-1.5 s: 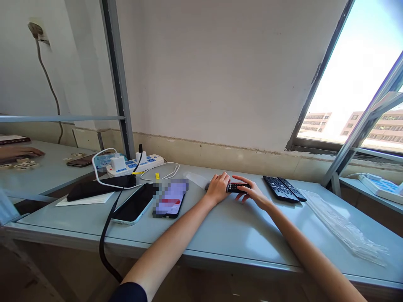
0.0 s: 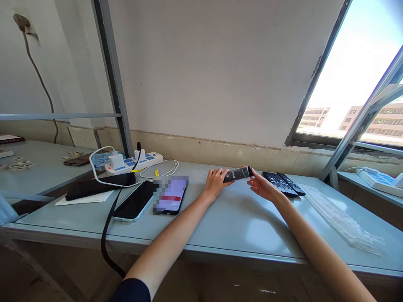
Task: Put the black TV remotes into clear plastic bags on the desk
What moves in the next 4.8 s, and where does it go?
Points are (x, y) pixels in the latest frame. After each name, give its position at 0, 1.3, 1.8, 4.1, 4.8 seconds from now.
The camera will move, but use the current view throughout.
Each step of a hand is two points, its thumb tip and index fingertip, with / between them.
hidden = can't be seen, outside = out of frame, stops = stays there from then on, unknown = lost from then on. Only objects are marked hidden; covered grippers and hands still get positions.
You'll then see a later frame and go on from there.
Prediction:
black TV remote: (230, 176) (215, 175) stops
clear plastic bag: hidden hidden (335, 213) (321, 195) (325, 205)
left hand: (232, 181)/(228, 173) (221, 179)/(227, 171) (222, 182)/(221, 187) stops
right hand: (246, 169)/(241, 167) (239, 178)/(238, 177) (292, 179)/(287, 174) (311, 182)/(306, 180) (299, 185)/(307, 184)

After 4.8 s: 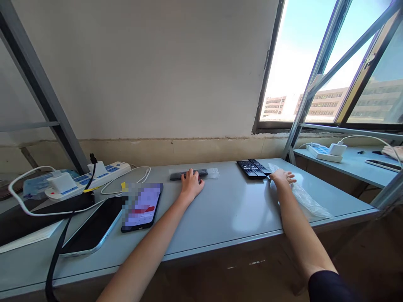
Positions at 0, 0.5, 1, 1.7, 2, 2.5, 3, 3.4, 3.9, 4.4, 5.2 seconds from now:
black TV remote: (246, 169) (246, 169) (246, 169) (246, 169) (246, 169) (246, 169) (246, 169) (238, 169) (229, 171) (228, 171) (213, 162)
clear plastic bag: (286, 180) (287, 177) (225, 168) (219, 179) (208, 181) (195, 181) (189, 181) (195, 180) (191, 180) stops
left hand: (199, 180)/(199, 181) (198, 181)/(198, 179) (205, 181)/(199, 168) (196, 175)/(201, 174) (190, 181)/(192, 169) (205, 181)/(210, 175) (196, 179)/(197, 173) (206, 180)/(208, 176) (200, 179)/(204, 180) (198, 177)/(206, 175) (199, 176)/(205, 178)
right hand: (267, 167)/(272, 165) (275, 164)/(281, 161) (220, 169)/(212, 166) (222, 174)/(224, 177) (221, 180)/(224, 182) (215, 174)/(211, 175) (234, 174)/(238, 172) (234, 172)/(232, 169) (228, 173)/(230, 168) (227, 175)/(230, 173) (221, 165)/(215, 162)

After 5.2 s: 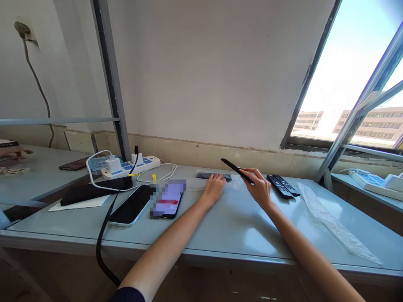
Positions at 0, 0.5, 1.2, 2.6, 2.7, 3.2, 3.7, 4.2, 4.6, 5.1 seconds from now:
black TV remote: (237, 171) (242, 170) (257, 166) (259, 179) (259, 180) (254, 181) (248, 184) (240, 184) (233, 185) (230, 186)
left hand: (220, 182)/(225, 185) (223, 186)/(224, 189) (218, 181)/(228, 177) (231, 189)/(233, 184) (231, 191)/(233, 184) (238, 195)/(234, 188) (237, 195)/(232, 189) (233, 192)/(229, 186) stops
right hand: (244, 175)/(238, 171) (255, 174)/(238, 177) (267, 166)/(272, 165) (277, 169)/(272, 167) (275, 169)/(271, 167) (268, 168)/(265, 169) (266, 174)/(262, 173) (256, 178)/(247, 178) (248, 182)/(238, 182) (242, 186)/(233, 182)

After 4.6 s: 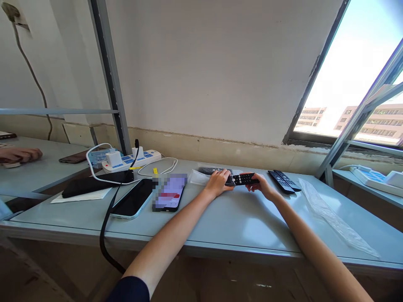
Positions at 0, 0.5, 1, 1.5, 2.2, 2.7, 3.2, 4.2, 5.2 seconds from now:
black TV remote: (236, 180) (232, 180) (230, 181) (238, 175) (234, 174) (227, 178) (218, 182) (214, 180) (211, 181)
clear plastic bag: (214, 179) (214, 178) (213, 179) (227, 177) (224, 176) (226, 178) (224, 183) (221, 181) (218, 182)
left hand: (232, 187)/(230, 179) (231, 187)/(231, 179) (232, 188)/(232, 179) (229, 184)/(229, 174) (230, 180)/(228, 172) (233, 184)/(233, 173) (237, 194)/(239, 182) (233, 188)/(230, 187) (233, 189)/(231, 184)
right hand: (250, 177)/(239, 177) (244, 180)/(235, 177) (244, 182)/(234, 177) (252, 172)/(245, 169) (251, 167)/(247, 170) (241, 178)/(239, 176) (233, 184)/(234, 184) (240, 182)/(240, 184) (251, 184)/(255, 182)

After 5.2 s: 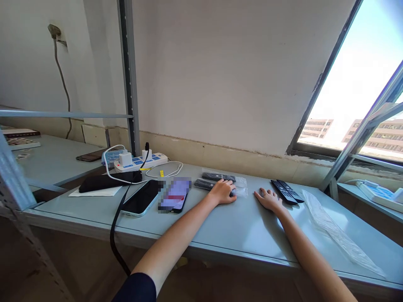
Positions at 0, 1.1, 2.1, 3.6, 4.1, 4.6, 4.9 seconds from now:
black TV remote: (214, 186) (216, 184) (219, 182) stops
clear plastic bag: (220, 188) (222, 186) (226, 183) stops
clear plastic bag: hidden hidden hidden (335, 231) (280, 173) (283, 175) (270, 171)
clear plastic bag: hidden hidden hidden hidden hidden (304, 213) (293, 205)
left hand: (235, 196)/(234, 191) (229, 194)/(240, 196) (220, 188)/(230, 192) (226, 184)/(228, 181) (222, 186)/(223, 178) stops
right hand: (253, 192)/(258, 190) (254, 192)/(258, 190) (257, 191)/(259, 190) (292, 199)/(294, 196) (278, 181)/(274, 169) (287, 186)/(279, 174) (273, 179)/(269, 171)

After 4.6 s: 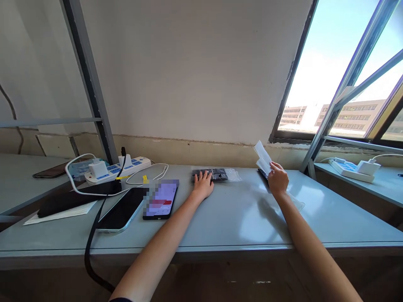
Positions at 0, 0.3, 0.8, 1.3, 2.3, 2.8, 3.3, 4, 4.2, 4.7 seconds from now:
black TV remote: (263, 178) (263, 178) (263, 178) (263, 178) (263, 178) (263, 178) (266, 176) (258, 180) (256, 181) (248, 179)
clear plastic bag: (267, 163) (256, 160) (217, 176) (215, 181) (215, 182) (215, 182) (216, 181) (214, 184) stops
clear plastic bag: (288, 196) (278, 191) (278, 191) (279, 192) (294, 201) (304, 207) stops
left hand: (211, 183)/(212, 175) (211, 183)/(211, 174) (223, 181)/(225, 175) (219, 188)/(222, 189) (219, 188)/(221, 190) (219, 188)/(221, 190) (219, 187)/(224, 185) (222, 186)/(222, 184) (217, 180)/(222, 182) (219, 181)/(221, 185)
right hand: (272, 173)/(264, 162) (259, 169)/(255, 161) (228, 182)/(219, 179) (252, 182)/(248, 177) unknown

